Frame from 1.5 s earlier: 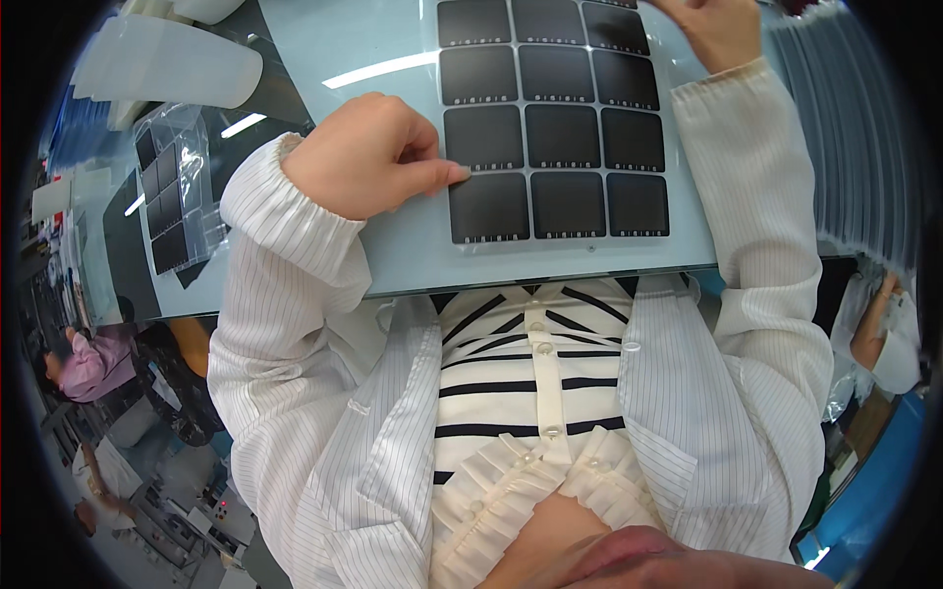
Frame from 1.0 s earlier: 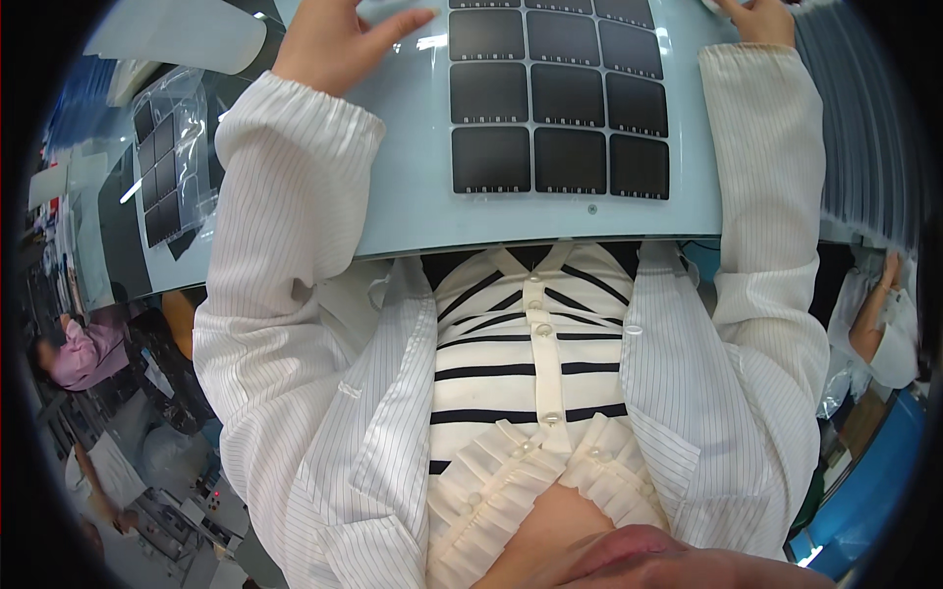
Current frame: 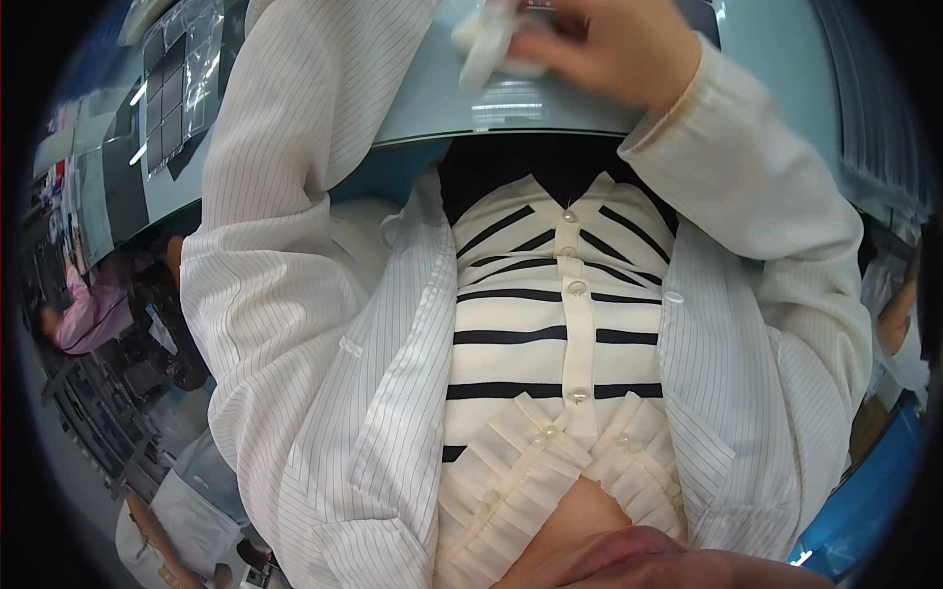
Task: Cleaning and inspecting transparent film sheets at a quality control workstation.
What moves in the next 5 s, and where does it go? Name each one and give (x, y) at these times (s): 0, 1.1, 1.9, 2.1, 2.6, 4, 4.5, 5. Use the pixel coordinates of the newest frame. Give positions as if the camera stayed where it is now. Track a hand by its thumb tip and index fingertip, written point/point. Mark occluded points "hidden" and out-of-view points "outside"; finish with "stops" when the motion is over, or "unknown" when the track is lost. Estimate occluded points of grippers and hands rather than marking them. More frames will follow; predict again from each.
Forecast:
clear film sheet with dark panel grid: outside outside outside outside outside outside (590, 10) (584, 10)
crumpled white wiping cloth: (492, 44) hidden (557, 14) (571, 17) (657, 40) (581, 139) (602, 164) (680, 12)
right hand: (536, 8)/outside outside (598, 18)/(630, 7) (597, 33)/(631, 21) (693, 55)/(714, 51) (637, 145)/(635, 115) (649, 167)/(642, 138) (690, 56)/(684, 27)

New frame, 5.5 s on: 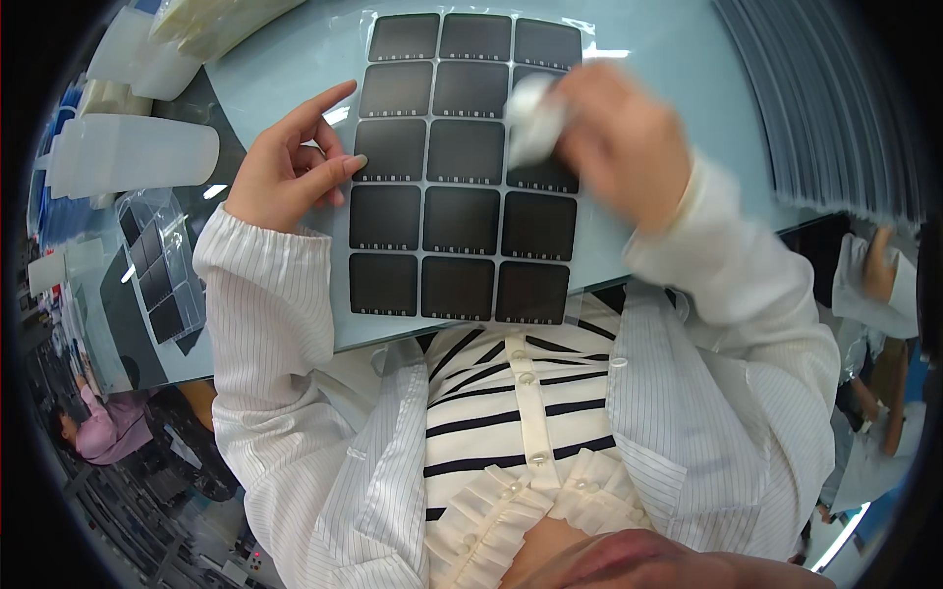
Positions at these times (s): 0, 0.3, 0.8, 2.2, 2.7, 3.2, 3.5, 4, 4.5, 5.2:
clear film sheet with dark panel grid: (466, 152) (469, 164) (464, 172) (489, 177) (479, 191) (456, 220) (464, 223) (477, 211) (460, 174) (460, 174)
crumpled white wiping cloth: (533, 118) (572, 63) (509, 180) (553, 20) (671, 29) stops
single dark film panel: (404, 38) (404, 38) (404, 38) (404, 38) (404, 38) (340, 82) (343, 122) (367, 79) (408, 18) hidden
left hand: (355, 163)/(354, 91) (356, 181)/(357, 102) (361, 191)/(360, 104) (378, 189)/(363, 100) (356, 142)/(359, 121) (319, 123)/(328, 103) (310, 122)/(319, 94) (339, 126)/(336, 71) (340, 113)/(293, 67) (199, 375)/(206, 374)
right hand: (563, 148)/(546, 127) (587, 100)/(568, 68) (564, 179)/(539, 162) (573, 20)/outside (505, 60)/(509, 7) (326, 119)/(336, 79) (321, 115)/(336, 86) outside outside (402, 108)/(383, 77)

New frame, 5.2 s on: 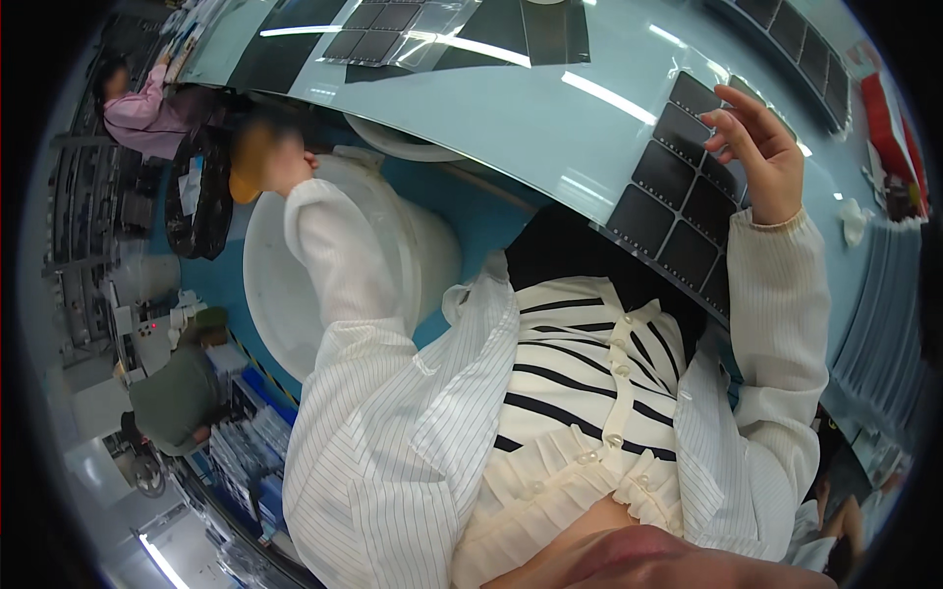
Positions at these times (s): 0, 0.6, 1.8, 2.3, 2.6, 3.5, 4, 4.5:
partly filled clear film sheet: (386, 29) (386, 29) (396, 60) (519, 196) (497, 198) (381, 24) (419, 16) (419, 16)
single dark film panel: hidden hidden outside (662, 117) (685, 186) (712, 86) (723, 76) (718, 76)
left hand: (298, 125)/(302, 132) (282, 57)/(268, 60) (354, 38)/outside (477, 184)/(561, 93) (474, 226)/(554, 168) (339, 11)/outside outside (689, 64)/(708, 43)
right hand: (726, 118)/(719, 91) (735, 118)/(729, 99) (710, 122)/(709, 92) (581, 204)/(627, 66) (590, 266)/(598, 141) (703, 95)/(711, 69) (709, 83)/(717, 73) (763, 125)/(773, 93)

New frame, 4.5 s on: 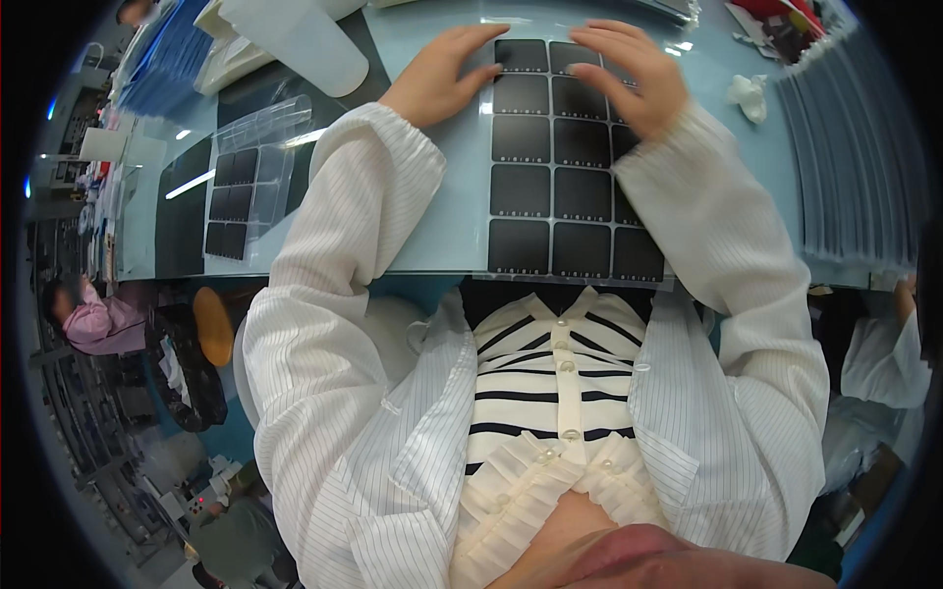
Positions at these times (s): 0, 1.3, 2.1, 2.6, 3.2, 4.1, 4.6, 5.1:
clear film sheet with dark panel grid: (581, 144) (581, 156) (863, 164) hidden hidden hidden hidden hidden
clear film sheet with dark panel grid: outside outside outside outside outside (597, 29) (570, 151) (583, 164)
left hand: (494, 62)/(502, 30) (479, 92)/(463, 34) (452, 79)/(454, 47) (452, 79)/(455, 47) (455, 79)/(456, 47) (469, 37)/(487, 38) (478, 73)/(471, 34) (475, 84)/(475, 37)
right hand: (589, 73)/(581, 35) (618, 278)/(577, 308) (913, 307)/(922, 274) unknown

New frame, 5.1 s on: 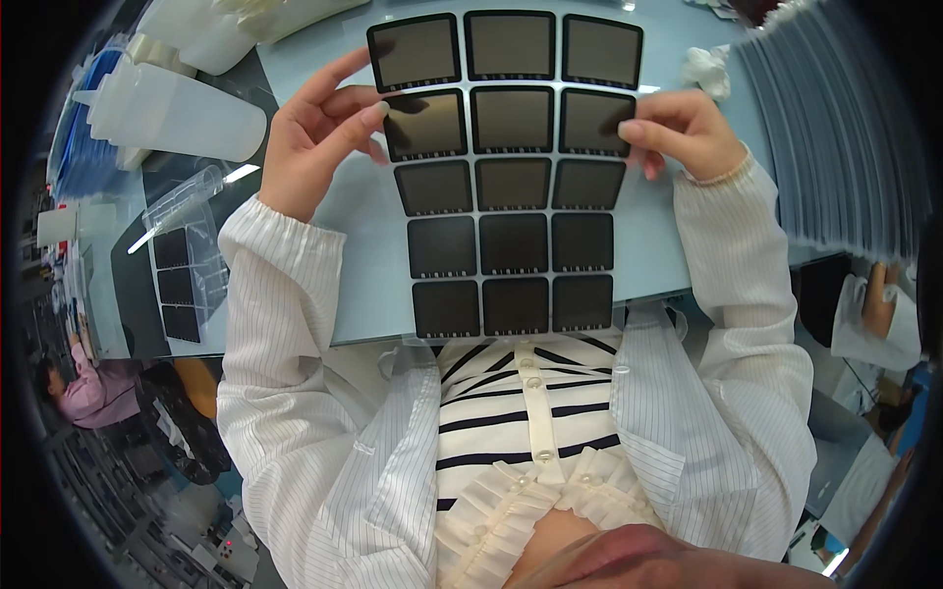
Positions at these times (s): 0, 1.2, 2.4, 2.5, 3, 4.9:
clear film sheet with dark panel grid: (513, 181) (532, 192) (525, 203) (525, 207) (529, 208) (534, 166)
left hand: (377, 113)/(371, 54) (371, 164)/(358, 58) (372, 137)/(367, 73) (350, 133)/(346, 67) (333, 129)/(342, 62) (427, 213)/(431, 156)
right hand: (624, 129)/(631, 152) (652, 168)/(668, 186) (657, 161)/(677, 174) (652, 161)/(672, 174) (652, 172)/(669, 182) (748, 87)/(741, 82)

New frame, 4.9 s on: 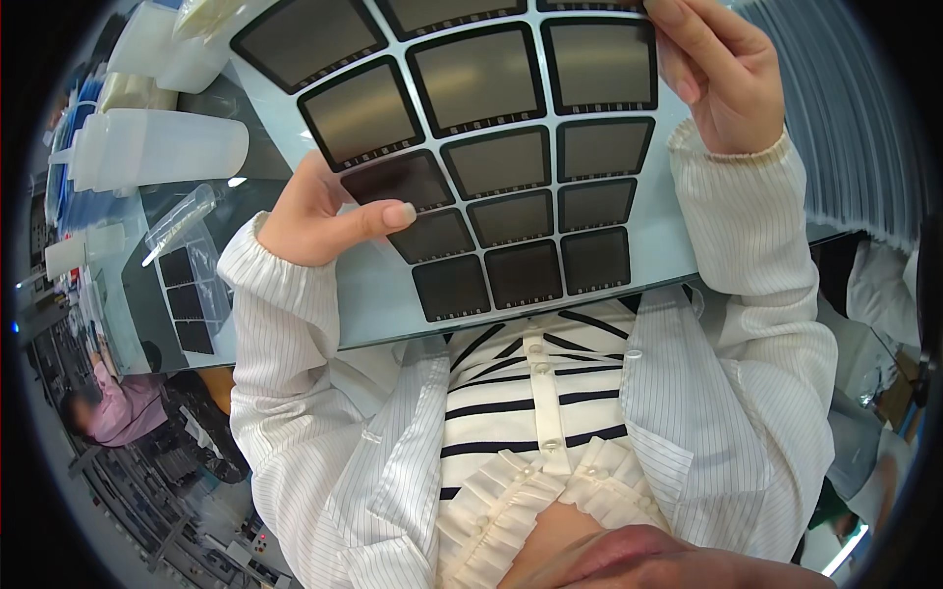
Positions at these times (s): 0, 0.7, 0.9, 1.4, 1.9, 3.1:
clear film sheet with dark panel grid: (498, 162) (510, 153) (514, 157) (536, 154) (549, 140) (544, 95)
left hand: (402, 219)/(405, 157) (390, 225)/(401, 217) (396, 226)/(387, 229) (406, 238)/(435, 194) (411, 252)/(442, 191) (381, 218)/(408, 178)
right hand: (736, 47)/(726, 43) (754, 34)/(762, 17) outside (735, 28)/outside (741, 19)/outside outside

